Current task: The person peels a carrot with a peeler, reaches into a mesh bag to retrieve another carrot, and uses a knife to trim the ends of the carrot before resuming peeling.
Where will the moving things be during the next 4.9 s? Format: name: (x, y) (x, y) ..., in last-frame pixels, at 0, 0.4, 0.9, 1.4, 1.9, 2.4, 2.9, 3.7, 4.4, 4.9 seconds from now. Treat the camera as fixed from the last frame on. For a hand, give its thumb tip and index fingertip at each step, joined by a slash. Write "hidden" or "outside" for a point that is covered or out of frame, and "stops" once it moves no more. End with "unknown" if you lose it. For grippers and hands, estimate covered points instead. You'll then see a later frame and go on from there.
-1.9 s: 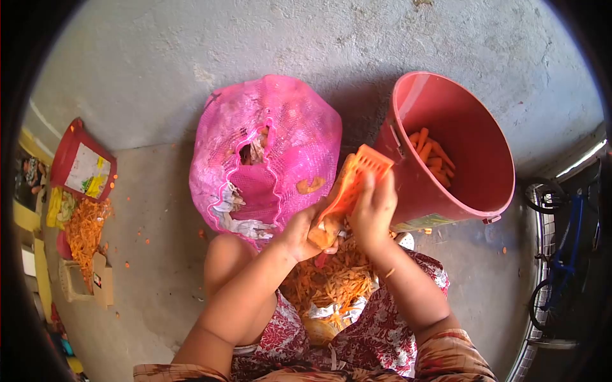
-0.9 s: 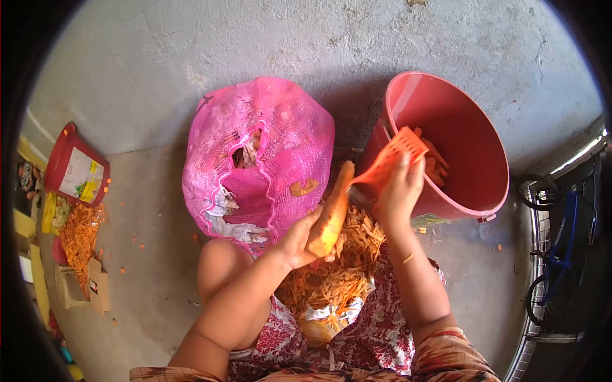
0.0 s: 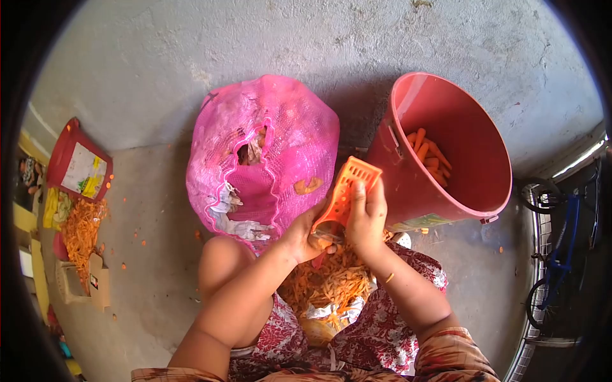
orange plastic peeler: (344, 196) (401, 156) (378, 174) (421, 155) (337, 206) (355, 193) (419, 152) (411, 157) (422, 152) (331, 214)
long slender carrot: (322, 234) (344, 216) (335, 210) (344, 220) (327, 237) (330, 213) (338, 223) (332, 223) (338, 228) (325, 242)
left hand: (323, 200)/(343, 206) (331, 210)/(350, 220) (324, 204)/(345, 220) (330, 211)/(350, 233) (325, 202)/(345, 205) (323, 202)/(342, 209) (325, 209)/(344, 226) (322, 208)/(343, 224) (327, 215)/(346, 229) (324, 204)/(342, 213)
right hand: (358, 182)/(356, 175) (417, 148)/(417, 146) (393, 163)/(389, 157) (439, 145)/(432, 150) (348, 191)/(350, 190) (369, 181)/(365, 176) (435, 144)/(428, 143) (430, 147)/(426, 143) (434, 144)/(429, 143) (339, 203)/(345, 199)

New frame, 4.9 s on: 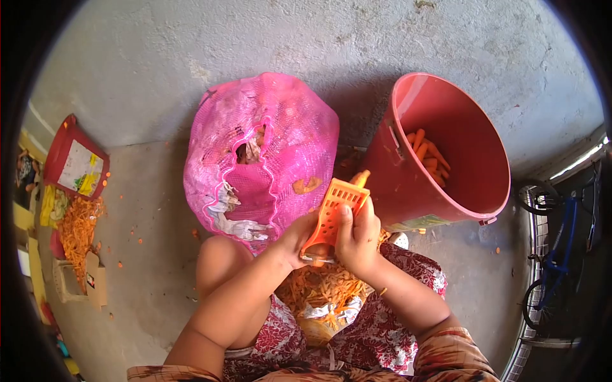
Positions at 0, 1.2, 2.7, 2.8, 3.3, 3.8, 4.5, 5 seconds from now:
orange plastic peeler: (333, 216) (375, 179) (384, 167) (352, 192) (422, 154) (381, 171) (381, 174) (390, 165)
long slender carrot: (325, 244) (326, 220) (327, 225) (324, 222) (348, 252) (329, 224) (328, 222) (324, 222)
left hand: (325, 205)/(343, 214) (322, 205)/(341, 216) (324, 209)/(343, 225) (320, 207)/(341, 219) (342, 235)/(357, 253) (338, 234)/(339, 215) (335, 237)/(326, 234) (326, 232)/(315, 226)
right hand: (341, 205)/(347, 201) (389, 167)/(386, 164) (397, 157)/(395, 152) (363, 179)/(360, 174) (437, 142)/(429, 144) (396, 154)/(393, 144) (395, 160)/(390, 152) (407, 150)/(402, 147)

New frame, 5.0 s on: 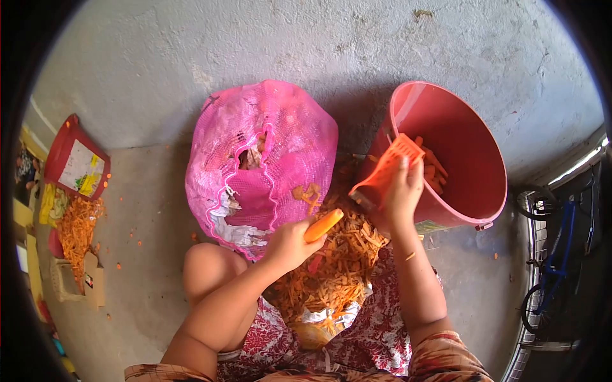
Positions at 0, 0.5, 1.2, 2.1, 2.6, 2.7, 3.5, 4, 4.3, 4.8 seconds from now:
orange plastic peeler: (386, 171) (376, 171) (389, 163) (376, 171) (356, 178) (394, 162) (365, 181) (351, 194) (334, 223) (374, 190)
long slender carrot: (322, 226) (313, 219) (315, 226) (317, 227) (316, 224) (315, 229) (324, 224) (298, 219) (295, 210) (356, 224)
left hand: (324, 237)/(314, 230) (318, 226)/(310, 222) (320, 231)/(313, 228) (320, 235)/(314, 227) (319, 234)/(315, 228) (318, 235)/(313, 228) (323, 236)/(318, 229) (298, 204)/(303, 204) (287, 194)/(292, 189) (321, 222)/(343, 214)
right hand: (403, 156)/(399, 154) (392, 155)/(385, 155) (405, 151)/(396, 152) (393, 157)/(389, 153) (371, 166)/(368, 166) (414, 152)/(406, 152) (381, 174)/(382, 166) (357, 182)/(345, 185) (336, 211)/(321, 213) (383, 174)/(369, 174)

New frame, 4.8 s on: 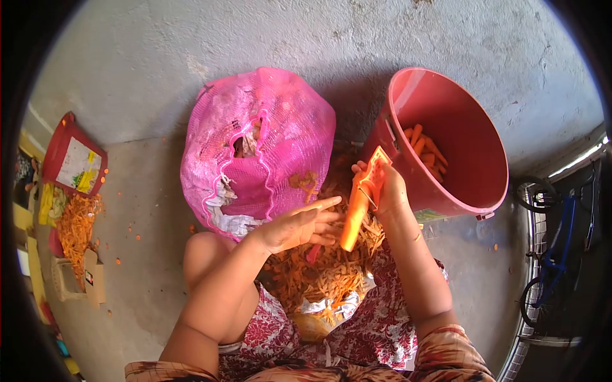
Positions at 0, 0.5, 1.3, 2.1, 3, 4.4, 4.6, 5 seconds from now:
orange plastic peeler: (373, 177) (361, 180) (358, 172) (340, 182) (361, 168) (363, 228) (354, 225) (342, 221)
long slender carrot: (355, 212) (323, 207) (328, 218) (323, 217) (333, 267) hidden hidden hidden
left hand: (317, 210)/(340, 202) (339, 224)/(336, 207) (332, 224)/(326, 210) (331, 220)/(320, 214) (335, 269)/(339, 256) (242, 149)/(238, 149) (213, 142)/(206, 136) (239, 146)/(235, 141)
right hand: (382, 161)/(367, 160) (374, 159)/(362, 166) (374, 148)/(370, 154) (346, 152)/(339, 157) (368, 145)/(360, 150) (364, 212)/(370, 210) (356, 210)/(362, 209) (342, 209)/(351, 207)

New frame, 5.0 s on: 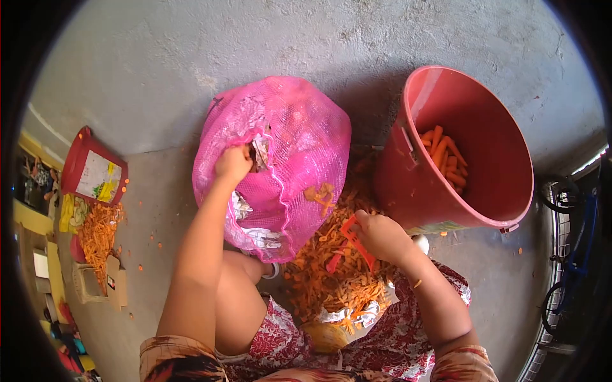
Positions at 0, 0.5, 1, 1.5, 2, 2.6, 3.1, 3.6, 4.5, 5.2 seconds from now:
orange plastic peeler: (356, 239) (355, 243) (355, 245) (351, 246) (356, 243) (382, 183) (344, 210) (365, 204) (414, 173) (381, 181)
thick stubby carrot: hidden hidden (236, 139) (247, 173) (267, 176) (327, 217) (327, 236) (334, 227) (341, 236) (331, 230)
crumpled strip of newspaper: (259, 151) (256, 159) (245, 153) (240, 140) (239, 162) (250, 222) stops
left hand: (251, 160)/(247, 155) (263, 172)/(250, 165) (248, 148)/(242, 131) (246, 148)/(258, 158) (250, 159)/(271, 159) (320, 200)/(342, 207) (331, 195)/(352, 199) (333, 205)/(355, 217) (334, 216)/(358, 231) (329, 211)/(352, 226)
right hand: (356, 227)/(365, 224) (355, 232)/(365, 228) (354, 234)/(361, 226) (351, 237)/(358, 228) (354, 230)/(360, 221) (394, 162)/(390, 159) (352, 185)/(359, 184) (379, 179)/(380, 171) (439, 150)/(439, 150) (398, 161)/(401, 159)

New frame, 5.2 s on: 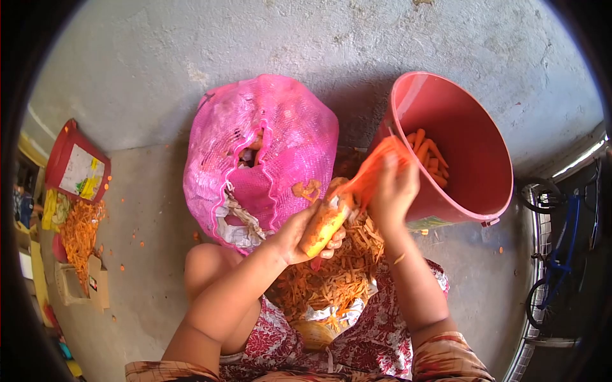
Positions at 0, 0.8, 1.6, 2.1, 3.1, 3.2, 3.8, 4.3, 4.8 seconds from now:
orange plastic peeler: (373, 173) (404, 161) (371, 170) (330, 204) (375, 172) (348, 191) (383, 165) (424, 152) (412, 156)
thick stubby carrot: (325, 221) (328, 227) (325, 223) (315, 234) (323, 214) (319, 210) (326, 219) (323, 228) (319, 227)
left hand: (323, 202)/(346, 216) (324, 209)/(345, 227) (319, 203)/(339, 218) (316, 197)/(335, 200) (317, 190)/(343, 211) (317, 188)/(341, 205) (320, 201)/(340, 219) (319, 210)/(335, 232) (318, 211)/(337, 231)
right hand: (389, 155)/(391, 153) (425, 140)/(422, 143) (385, 147)/(383, 148) (330, 187)/(349, 166) (391, 148)/(389, 144) (358, 164)/(359, 159) (397, 145)/(401, 140) (441, 136)/(439, 134) (434, 137)/(430, 133)

